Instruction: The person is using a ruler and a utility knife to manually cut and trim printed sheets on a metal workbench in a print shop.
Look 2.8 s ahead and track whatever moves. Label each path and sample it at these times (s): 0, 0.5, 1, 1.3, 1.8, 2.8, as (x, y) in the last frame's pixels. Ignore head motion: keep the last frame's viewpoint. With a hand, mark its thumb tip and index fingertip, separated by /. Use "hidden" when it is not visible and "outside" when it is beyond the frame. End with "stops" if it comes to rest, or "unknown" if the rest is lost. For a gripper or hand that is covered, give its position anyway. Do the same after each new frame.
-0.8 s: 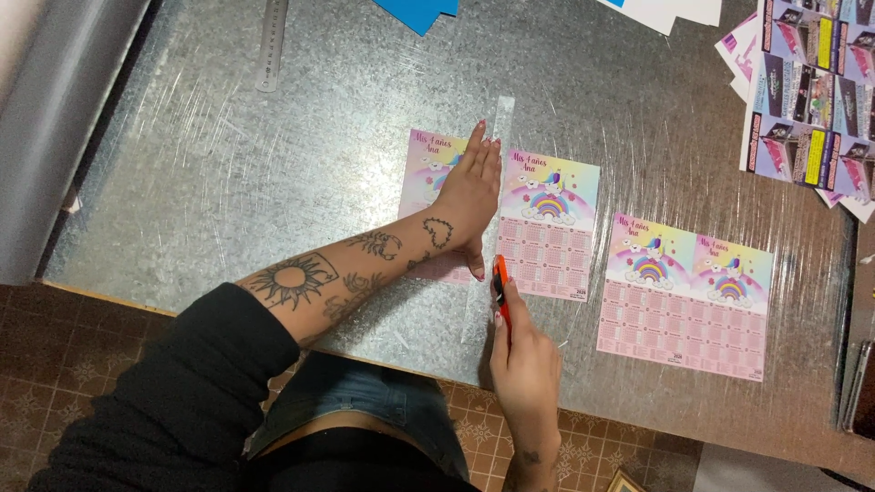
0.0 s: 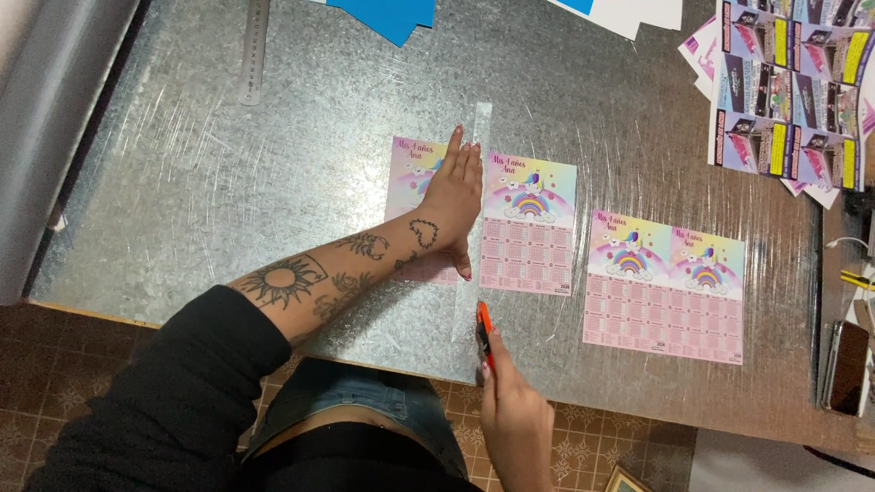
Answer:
orange utility knife: (485, 331) (503, 173) (501, 171) (496, 181) (490, 229) (496, 332)
left hand: (462, 287)/(482, 169) (460, 244)/(484, 168) (467, 250)/(484, 168) (467, 215)/(482, 167) (462, 211)/(480, 171) (473, 284)/(520, 178)
right hand: (484, 373)/(494, 333) (507, 204)/(510, 173) (504, 193)/(505, 168) (500, 209)/(502, 179) (498, 258)/(500, 226) (502, 370)/(509, 330)

